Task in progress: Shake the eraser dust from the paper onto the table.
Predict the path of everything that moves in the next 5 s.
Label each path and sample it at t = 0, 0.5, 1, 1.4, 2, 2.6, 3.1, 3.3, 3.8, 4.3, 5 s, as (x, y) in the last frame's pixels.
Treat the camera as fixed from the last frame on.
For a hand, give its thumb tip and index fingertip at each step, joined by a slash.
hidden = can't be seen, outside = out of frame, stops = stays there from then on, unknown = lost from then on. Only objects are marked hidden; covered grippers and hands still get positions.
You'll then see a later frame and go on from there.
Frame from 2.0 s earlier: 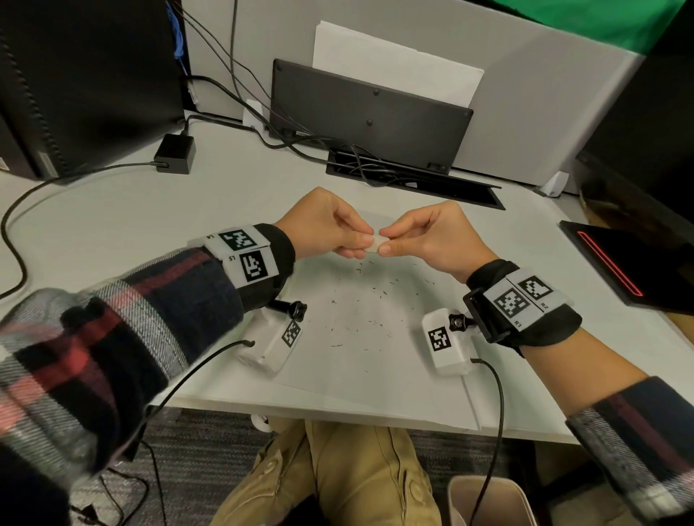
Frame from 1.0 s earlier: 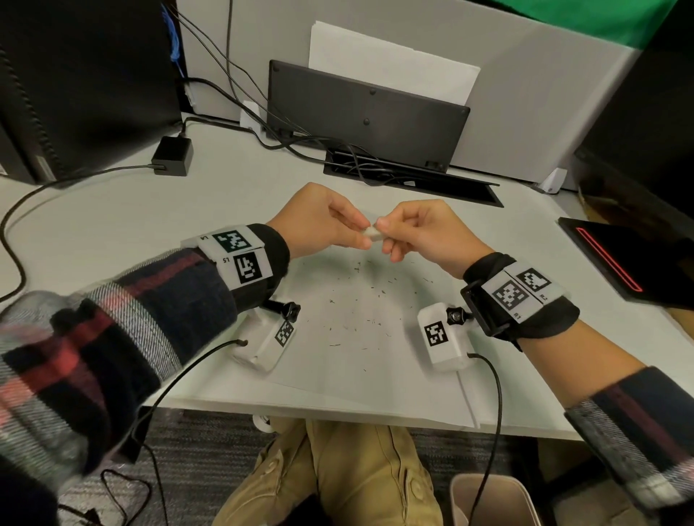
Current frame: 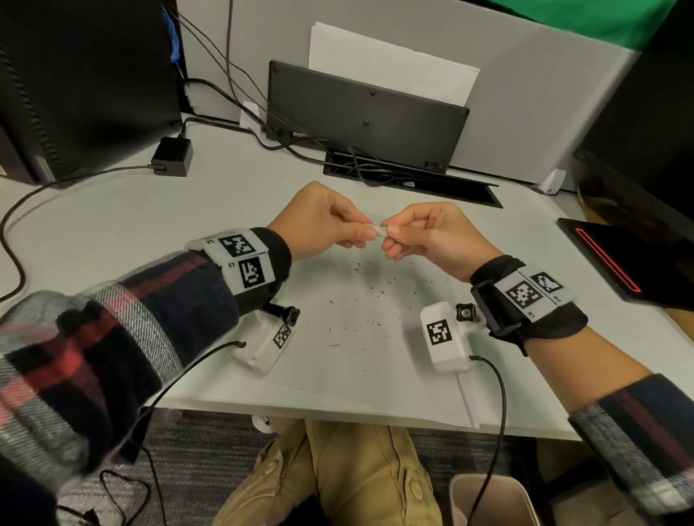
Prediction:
small white eraser: (380, 231) (380, 228) (378, 230) (380, 229) (385, 239) (377, 230) (346, 218) (332, 217) (272, 216) stops
white sheet of paper: (369, 318) (369, 318) (369, 318) (369, 318) (369, 318) (369, 318) (369, 318) (369, 318) (369, 318) (369, 318) (371, 299)
left hand: (376, 231)/(376, 224) (368, 222)/(377, 211) (364, 231)/(377, 211) (378, 237)/(378, 217) (379, 234)/(378, 233) (374, 231)/(376, 222) (350, 215)/(341, 210) (335, 215)/(329, 209) (275, 213)/(255, 205) (327, 269)/(313, 239) (323, 273)/(303, 231)
right hand: (385, 231)/(380, 230) (389, 230)/(384, 226) (389, 230)/(385, 226) (388, 234)/(384, 222) (384, 246)/(383, 232) (381, 233)/(379, 230) (372, 219)/(383, 226) (379, 237)/(365, 231) (370, 255)/(364, 248) (413, 261)/(409, 233) (410, 272)/(429, 263)

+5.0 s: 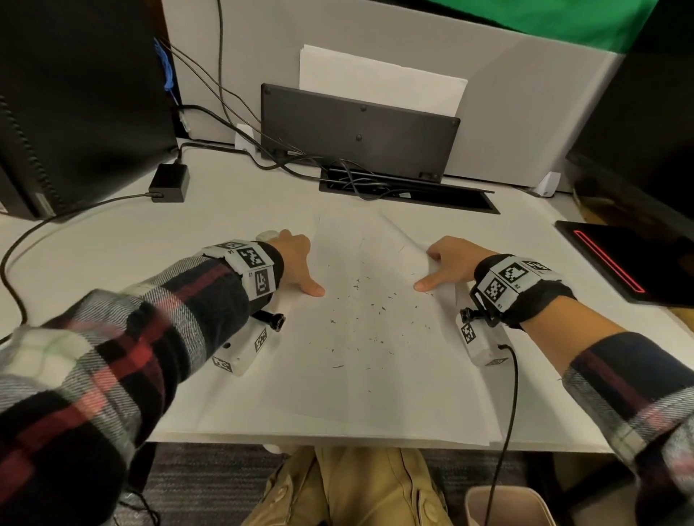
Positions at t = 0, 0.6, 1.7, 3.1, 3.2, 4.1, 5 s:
white sheet of paper: (372, 317) (374, 305) (389, 272) (395, 214) (393, 215) (411, 141) (426, 110)
dark eraser dust: (368, 314) (370, 312) (373, 297) (375, 272) (378, 271) (387, 292) (388, 309)
left hand: (323, 292)/(301, 250) (323, 293)/(298, 250) (332, 237)/(331, 235) (330, 191)/(332, 189) (334, 187)/(335, 189) (352, 165)/(349, 165) (355, 149)/(357, 146)
right hand: (411, 286)/(429, 275) (418, 280)/(420, 259) (425, 239)/(429, 219) (426, 236)/(426, 228) (432, 233)/(432, 229) (419, 197)/(421, 182) (430, 179)/(437, 170)

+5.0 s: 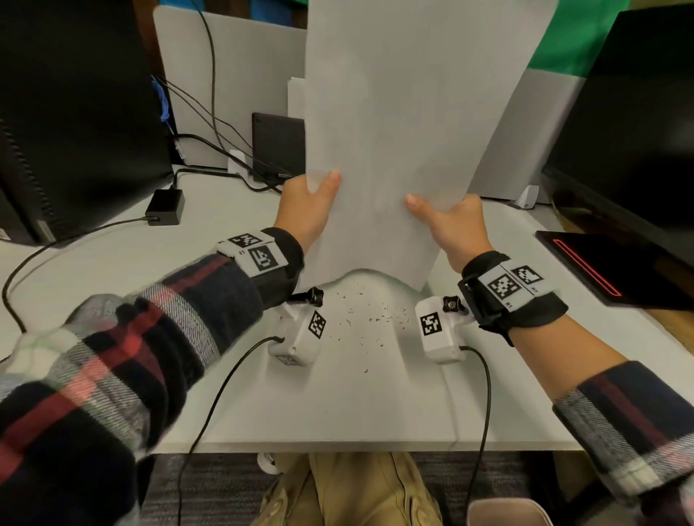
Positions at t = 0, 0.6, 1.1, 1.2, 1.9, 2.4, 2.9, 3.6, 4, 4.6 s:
white sheet of paper: (396, 136) (395, 130) (394, 141) (384, 137) (378, 125) (384, 128) (370, 142) (361, 135) (371, 133) (395, 154)
left hand: (336, 171)/(339, 168) (343, 188)/(330, 175) (339, 194)/(334, 185) (331, 191)/(329, 184) (332, 171)/(340, 166) (329, 173)/(337, 167) (319, 171)/(318, 165) (341, 209)/(299, 176) (343, 219)/(312, 185) (338, 200)/(328, 180)
right hand: (407, 196)/(413, 188) (418, 184)/(428, 173) (432, 182)/(439, 171) (430, 187)/(461, 155) (367, 233)/(353, 211) (357, 253)/(342, 230) (410, 200)/(445, 175) (409, 205)/(415, 192) (420, 201)/(426, 190) (423, 200)/(427, 190)

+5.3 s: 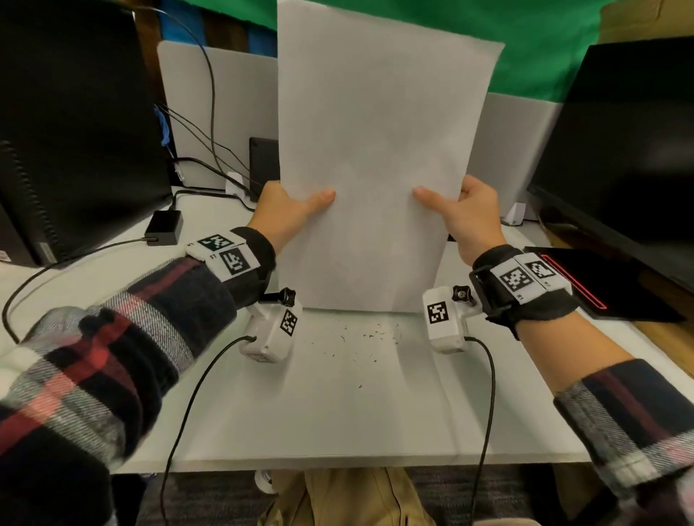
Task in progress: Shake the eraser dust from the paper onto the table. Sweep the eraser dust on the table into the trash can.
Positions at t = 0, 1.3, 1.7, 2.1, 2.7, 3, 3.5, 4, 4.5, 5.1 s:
white sheet of paper: (374, 171) (345, 169) (335, 152) (336, 156) (360, 143) (355, 134) (336, 179) (317, 193) (306, 184) (293, 183)
left hand: (328, 183)/(314, 175) (312, 150)/(328, 150) (302, 131)/(320, 133) (289, 128)/(305, 130) (324, 177)/(315, 176) (320, 167)/(311, 166) (297, 206)/(294, 204) (282, 225)/(282, 224) (278, 231)/(273, 227) (268, 231)/(266, 229)
right hand: (419, 187)/(428, 181) (361, 221)/(350, 206) (394, 223)/(393, 216) (383, 195)/(386, 188) (411, 173)/(413, 167) (414, 186)/(414, 183) (411, 204)/(397, 207) (429, 296)/(444, 302) (398, 270)/(396, 277) (374, 257)/(375, 263)

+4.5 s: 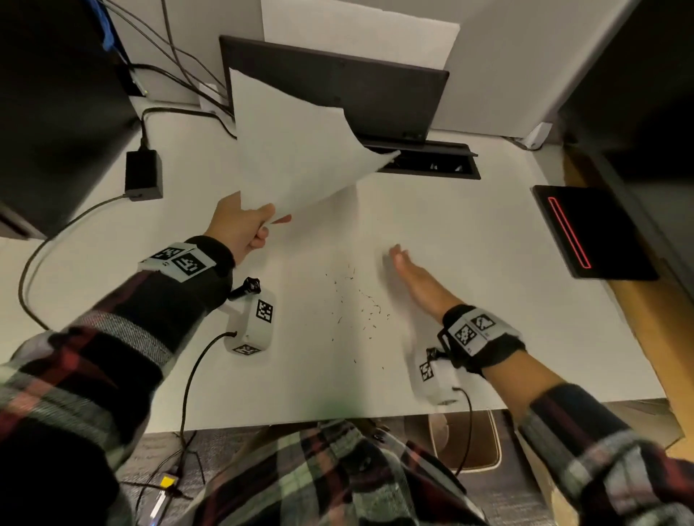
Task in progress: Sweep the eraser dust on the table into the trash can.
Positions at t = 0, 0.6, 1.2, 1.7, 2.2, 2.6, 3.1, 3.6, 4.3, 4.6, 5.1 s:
white sheet of paper: (298, 150) (283, 151) (286, 149) (289, 149) (288, 150) (284, 146) (262, 143) (258, 139) (252, 139) (248, 141) (266, 152)
left hand: (271, 208)/(265, 207) (261, 209)/(259, 211) (264, 211)/(262, 211) (268, 209)/(271, 209) (266, 210)/(269, 212) (262, 208)/(264, 209) (247, 210)/(251, 214) (242, 207)/(246, 213) (238, 209)/(241, 215) (235, 209)/(238, 217) (245, 217)/(247, 223)
right hand: (395, 255)/(393, 247) (372, 234)/(373, 227) (365, 223)/(351, 223) (347, 263)/(347, 249) (355, 234)/(357, 220) (358, 206)/(345, 208) (321, 249)/(310, 234) (322, 199)/(325, 186) (297, 220)/(291, 207) (300, 277)/(281, 270) (335, 241)/(330, 228)

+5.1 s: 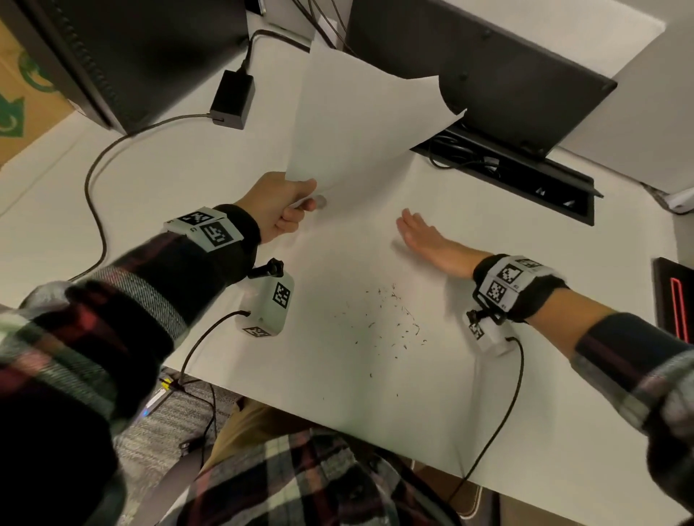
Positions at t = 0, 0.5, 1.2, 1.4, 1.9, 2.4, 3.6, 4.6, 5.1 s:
white sheet of paper: (363, 116) (386, 128) (416, 147) (412, 147) (430, 157) (442, 166) (439, 120) (429, 142) (447, 178)
left hand: (314, 180)/(314, 188) (328, 189)/(329, 198) (354, 203)/(350, 207) (354, 205)/(348, 209) (366, 210)/(357, 215) (376, 215)/(370, 218) (380, 177)/(378, 183) (368, 194)/(366, 201) (370, 204)/(362, 202)
right hand: (399, 238)/(398, 220) (447, 257)/(439, 243) (510, 294)/(522, 292) (455, 307)/(476, 293) (514, 319)/(523, 318) (426, 305)/(427, 293) (502, 224)/(524, 226) (491, 266)/(487, 255) (505, 266)/(456, 259)

